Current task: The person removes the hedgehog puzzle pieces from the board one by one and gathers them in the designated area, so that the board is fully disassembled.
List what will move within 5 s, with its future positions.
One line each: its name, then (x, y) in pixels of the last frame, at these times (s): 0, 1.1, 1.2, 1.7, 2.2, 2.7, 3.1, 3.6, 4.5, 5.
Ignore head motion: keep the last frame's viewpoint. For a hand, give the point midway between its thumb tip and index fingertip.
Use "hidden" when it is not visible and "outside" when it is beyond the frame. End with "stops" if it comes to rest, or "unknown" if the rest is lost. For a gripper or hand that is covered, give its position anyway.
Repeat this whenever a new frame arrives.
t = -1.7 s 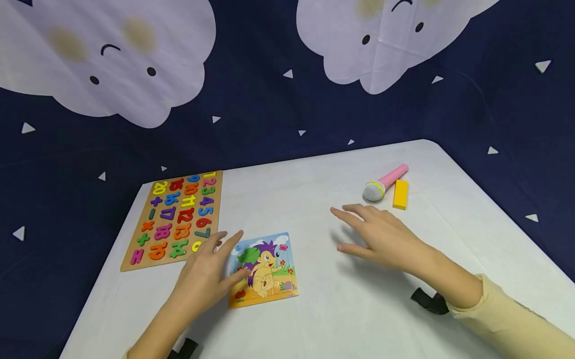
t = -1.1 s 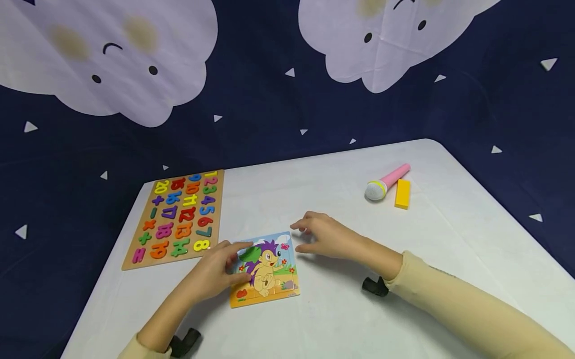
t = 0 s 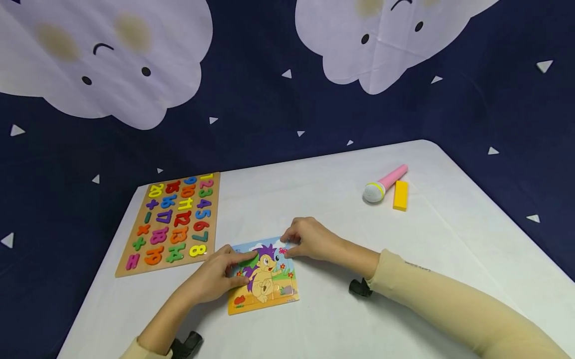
jigsaw piece with pink butterfly: (278, 251) (278, 251) (278, 251) (279, 251) (280, 251) (278, 250) (279, 250) (280, 250) (303, 239) (334, 231)
right hand: (284, 251) (284, 250) (284, 250) (282, 253) (282, 253) (282, 252) (280, 253) (279, 251) (307, 238) (340, 231)

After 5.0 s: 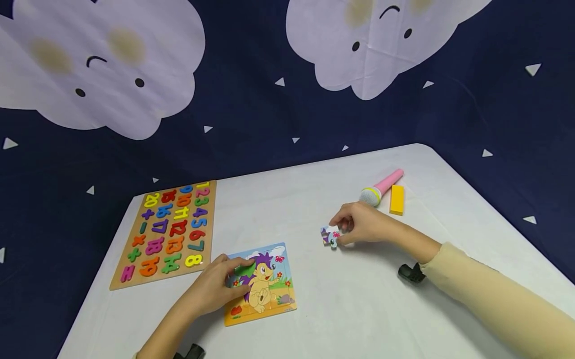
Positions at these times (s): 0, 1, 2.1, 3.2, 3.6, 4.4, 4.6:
jigsaw piece with pink butterfly: (331, 236) (372, 234) stops
left hand: (254, 278) (254, 279) (253, 279) (254, 298) (254, 297) (247, 281) (245, 281)
right hand: (336, 236) (378, 234) (379, 235) (379, 235) (360, 230) (300, 239) (288, 243)

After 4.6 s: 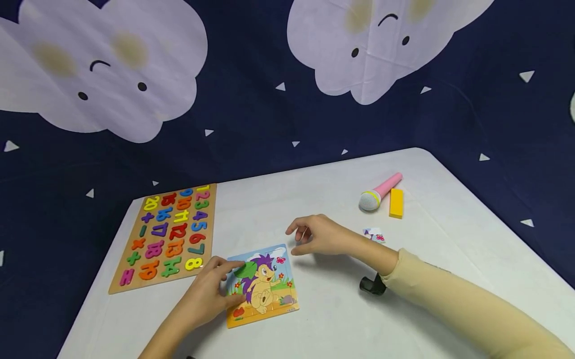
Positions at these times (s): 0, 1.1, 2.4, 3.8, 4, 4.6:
right hand: (288, 246) (263, 263) stops

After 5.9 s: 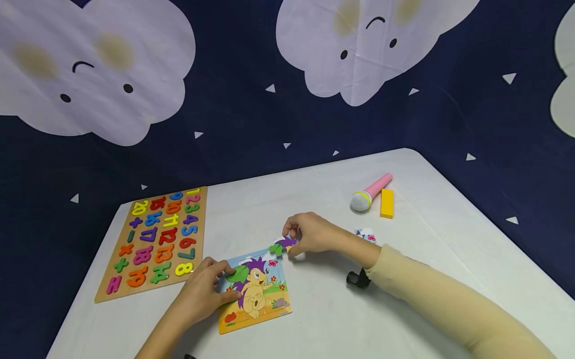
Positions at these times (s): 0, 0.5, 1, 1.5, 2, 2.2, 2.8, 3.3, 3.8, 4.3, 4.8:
jigsaw piece with purple spikes and green leaves: (283, 245) (304, 239) (324, 239) (333, 241) stops
left hand: (239, 287) (239, 288) (239, 288) (239, 288) (239, 288) (239, 288) (239, 285) (228, 284) (228, 289) stops
right hand: (288, 248) (309, 242) (330, 241) (338, 242) (339, 243) (339, 244) (327, 236) (291, 241) (260, 261) (241, 269) (232, 274)

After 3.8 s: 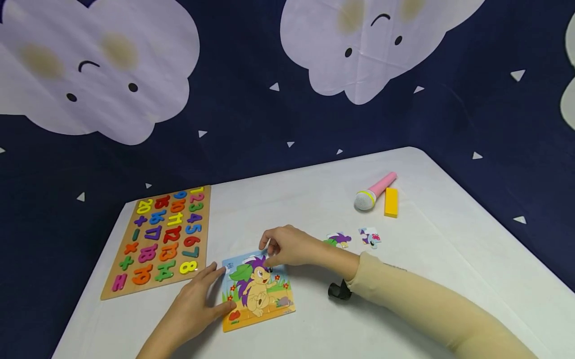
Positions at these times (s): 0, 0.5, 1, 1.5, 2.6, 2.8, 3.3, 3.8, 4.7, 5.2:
jigsaw piece with blue sky and green leaves: (234, 267) (234, 267) (234, 267) (233, 268) (234, 269) (234, 269) (234, 269) (234, 268) (244, 262) (269, 250)
right hand: (263, 260) (245, 267) (236, 273) (237, 277) (236, 276) (236, 276) (236, 275) (237, 273) (250, 263) (270, 252)

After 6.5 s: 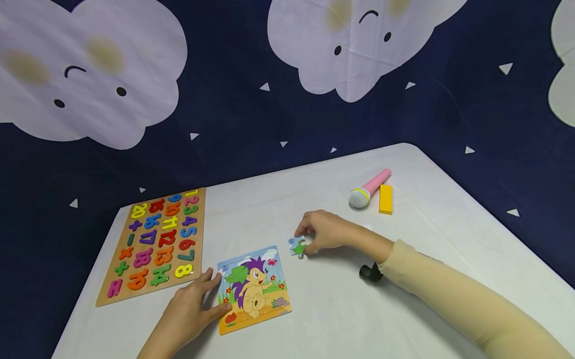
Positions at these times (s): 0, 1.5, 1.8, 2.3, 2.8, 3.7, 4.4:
right hand: (302, 247) (281, 264) (271, 275) (268, 281) stops

